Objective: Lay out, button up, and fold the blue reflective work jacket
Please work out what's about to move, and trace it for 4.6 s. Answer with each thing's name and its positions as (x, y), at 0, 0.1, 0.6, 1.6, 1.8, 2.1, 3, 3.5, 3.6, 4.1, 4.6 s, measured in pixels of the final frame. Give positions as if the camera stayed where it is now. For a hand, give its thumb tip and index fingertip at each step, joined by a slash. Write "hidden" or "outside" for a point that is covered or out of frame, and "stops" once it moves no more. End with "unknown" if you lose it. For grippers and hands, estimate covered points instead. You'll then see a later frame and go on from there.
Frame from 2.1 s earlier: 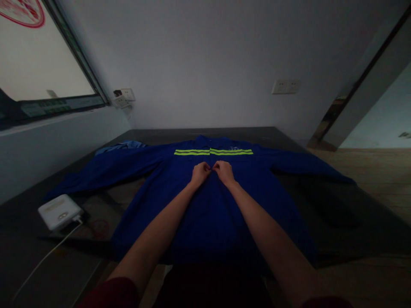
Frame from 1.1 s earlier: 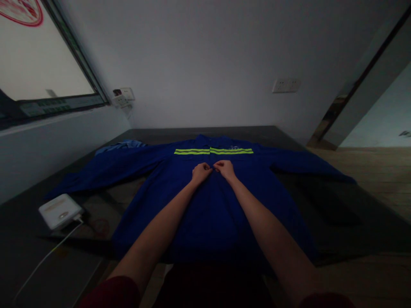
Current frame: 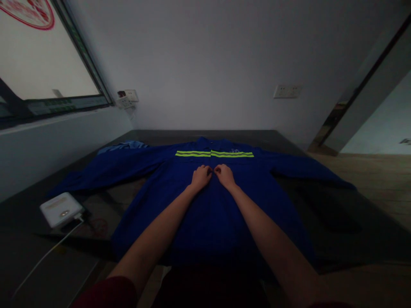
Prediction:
left hand: (210, 174)/(212, 171) (210, 174)/(212, 172) (187, 176)/(183, 169) (198, 169)/(202, 166) (204, 177)/(210, 175) (209, 181)/(213, 179) (212, 181)/(213, 181) (212, 184)/(213, 183) (212, 182)/(213, 182) stops
right hand: (216, 172)/(213, 172) (216, 172)/(214, 172) (238, 179)/(241, 171) (225, 171)/(224, 170) (210, 184)/(214, 179) (218, 185)/(218, 180) (216, 185)/(217, 178) (219, 181)/(216, 179) (219, 181)/(216, 179) (220, 175)/(217, 175) (219, 178)/(217, 175)

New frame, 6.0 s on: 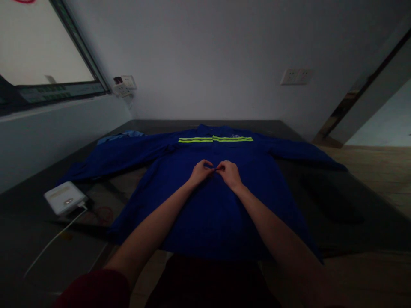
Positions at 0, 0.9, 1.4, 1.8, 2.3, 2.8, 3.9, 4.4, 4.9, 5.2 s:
left hand: (215, 170)/(213, 166) (214, 171)/(212, 168) (214, 170)/(213, 174) (215, 173)/(214, 173) (214, 172)/(213, 173) (214, 173)/(214, 172) (209, 199)/(212, 198) (212, 201)/(211, 201) stops
right hand: (217, 171)/(217, 170) (217, 171)/(217, 172) (218, 169)/(217, 170) (218, 169)/(216, 170) (217, 169)/(217, 169) (219, 171)/(218, 170) (216, 203)/(222, 208) (227, 198)/(221, 194) (223, 198)/(216, 194) (225, 195)/(218, 192)

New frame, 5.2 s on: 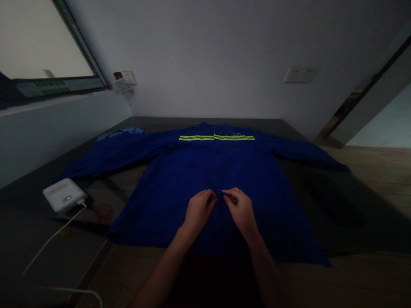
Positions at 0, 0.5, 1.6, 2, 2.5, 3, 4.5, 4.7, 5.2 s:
left hand: (215, 198)/(216, 200) (215, 199)/(217, 201) (216, 198)/(217, 200) (216, 198)/(217, 200) (213, 199)/(215, 200) (215, 195)/(215, 192) (212, 197)/(215, 191) (212, 200)/(214, 193) (204, 225)/(209, 226)
right hand: (227, 195)/(220, 191) (223, 199)/(217, 192) (224, 198)/(216, 193) (224, 198)/(216, 192) (223, 196)/(218, 195) (220, 197)/(218, 200) (221, 196)/(217, 190) (226, 202)/(221, 199) (213, 251)/(208, 237)

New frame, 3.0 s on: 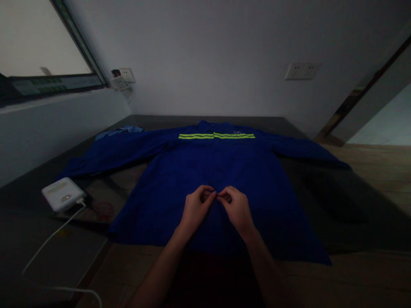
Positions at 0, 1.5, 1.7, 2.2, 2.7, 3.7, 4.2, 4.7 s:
left hand: (215, 194)/(214, 191) (212, 195)/(214, 190) (212, 199)/(214, 192) (203, 224)/(208, 225) (213, 239)/(213, 232) (215, 237)/(213, 238) (215, 234)/(213, 238) (213, 233)/(215, 236)
right hand: (220, 196)/(218, 199) (221, 194)/(217, 189) (225, 201)/(220, 198) (212, 250)/(208, 236) (232, 225)/(231, 225) (224, 234)/(220, 234) (227, 232)/(222, 232) (229, 230)/(223, 238)

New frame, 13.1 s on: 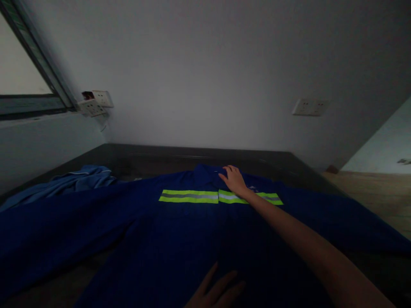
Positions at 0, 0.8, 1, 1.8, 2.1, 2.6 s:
blue work jacket with reflective stripes: (216, 249) (224, 256) (224, 257) (208, 264) (201, 261) (202, 254)
left hand: outside outside outside outside/(256, 305) outside/(252, 307) outside
right hand: (220, 173)/(223, 167) (209, 189)/(211, 179) unknown

